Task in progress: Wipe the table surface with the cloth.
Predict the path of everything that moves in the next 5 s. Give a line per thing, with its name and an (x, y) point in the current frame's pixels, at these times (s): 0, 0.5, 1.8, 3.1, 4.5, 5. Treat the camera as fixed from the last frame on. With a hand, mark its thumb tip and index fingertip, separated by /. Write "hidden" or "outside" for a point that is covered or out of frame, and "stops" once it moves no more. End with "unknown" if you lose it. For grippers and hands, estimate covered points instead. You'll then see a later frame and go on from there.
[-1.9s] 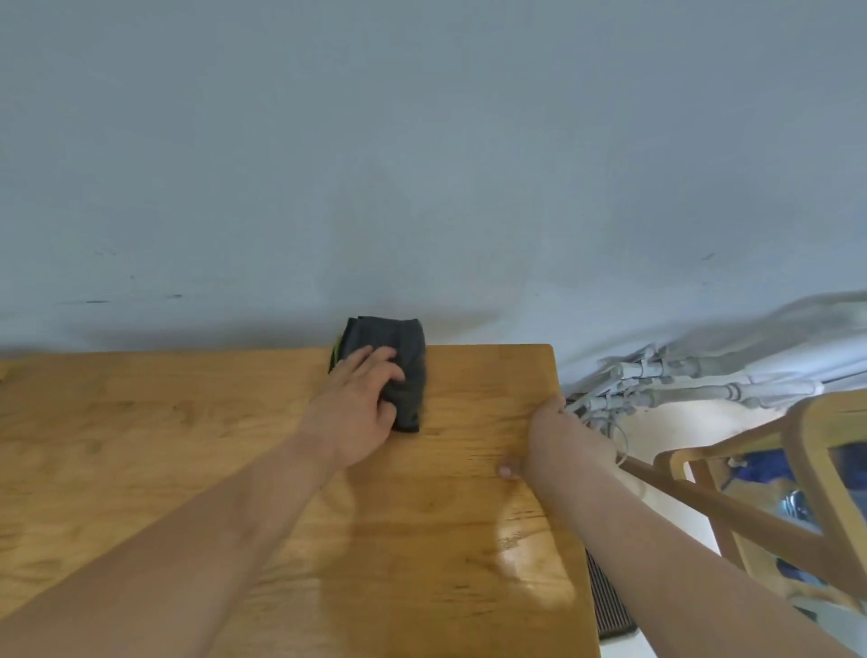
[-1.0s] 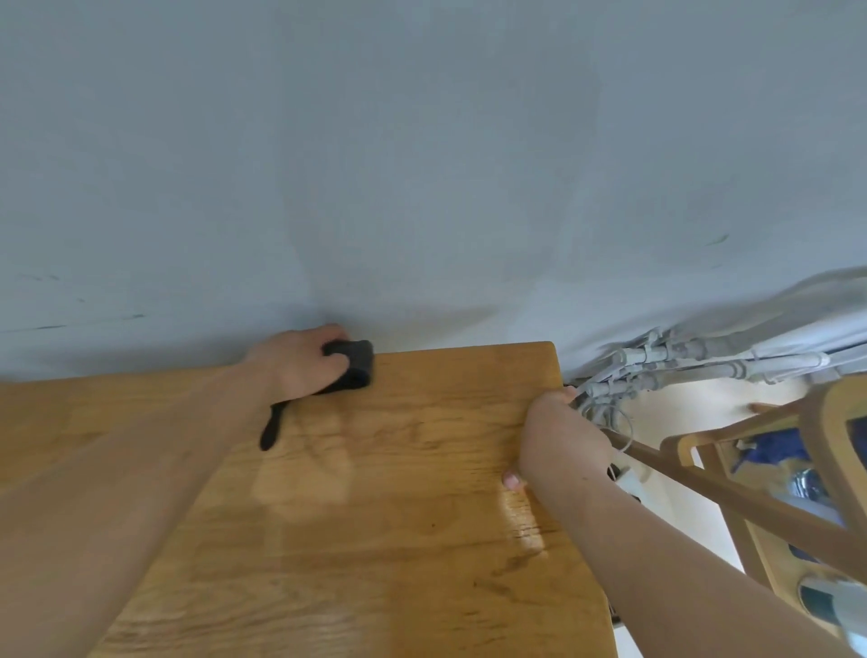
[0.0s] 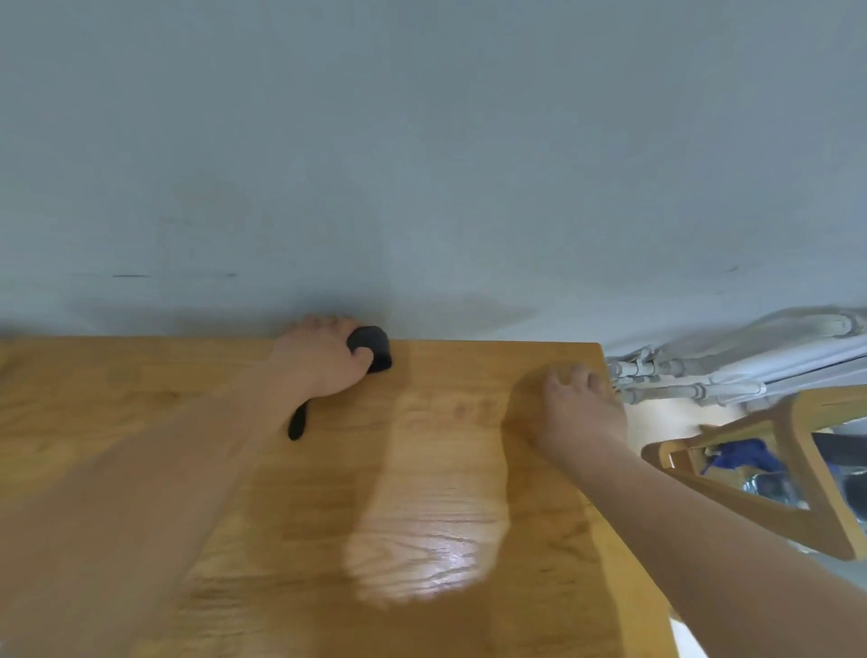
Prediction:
dark gray and green cloth: (363, 350) (112, 340) (18, 360) outside outside outside
left hand: (362, 346)/(359, 323) (111, 349)/(125, 323) (13, 374)/outside outside outside outside
right hand: (539, 426)/(552, 367) (145, 484)/(178, 390) (110, 495)/(91, 353) outside outside outside

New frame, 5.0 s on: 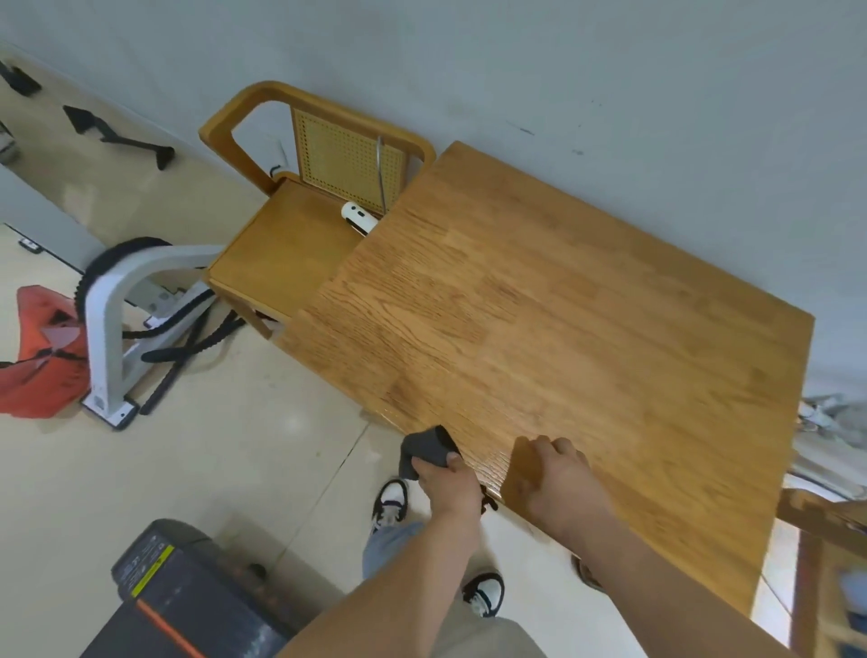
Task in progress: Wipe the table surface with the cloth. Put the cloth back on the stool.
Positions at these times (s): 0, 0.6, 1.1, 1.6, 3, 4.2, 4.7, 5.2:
dark gray and green cloth: (428, 452) (321, 370) (428, 449) (700, 646) (789, 445) (802, 409) (802, 445) (565, 322)
left hand: (452, 457)/(423, 461) (327, 365)/(321, 373) (449, 451)/(417, 452) (693, 615)/(693, 634) (690, 437)/(704, 353) (686, 433)/(706, 351) (645, 412)/(668, 365) (471, 348)/(488, 309)
right hand: (524, 482)/(531, 445) (496, 464)/(504, 418) (544, 499)/(544, 473) outside (783, 456)/(819, 452) (781, 433)/(819, 394) (756, 464)/(792, 430) (522, 356)/(527, 323)

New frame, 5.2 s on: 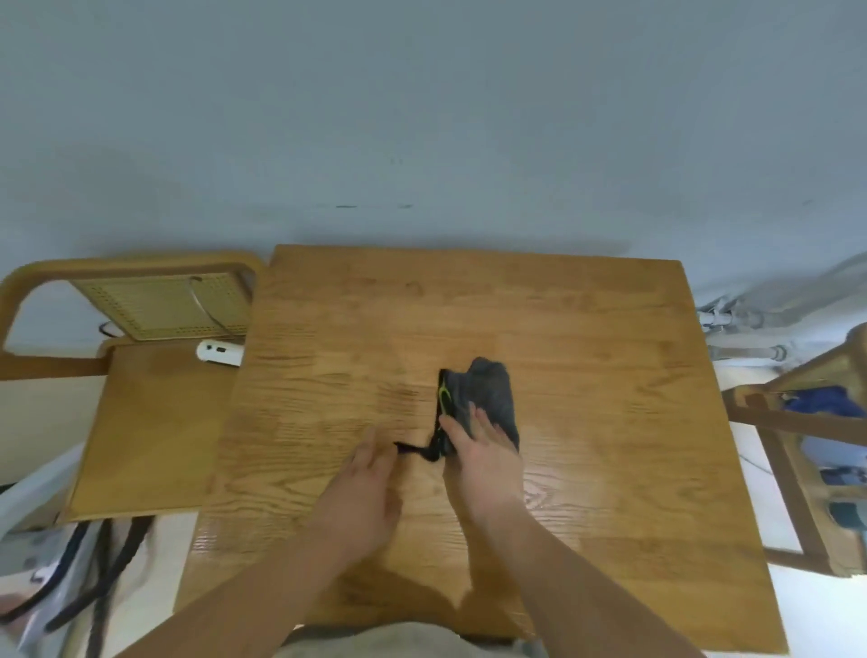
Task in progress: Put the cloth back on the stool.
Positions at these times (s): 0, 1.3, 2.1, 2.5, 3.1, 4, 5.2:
dark gray and green cloth: (478, 403) (486, 539) outside outside outside outside outside
left hand: (399, 497)/(396, 436) (443, 556)/(466, 539) outside outside outside outside outside
right hand: (456, 464)/(443, 423) (526, 519)/(511, 514) outside outside outside outside outside

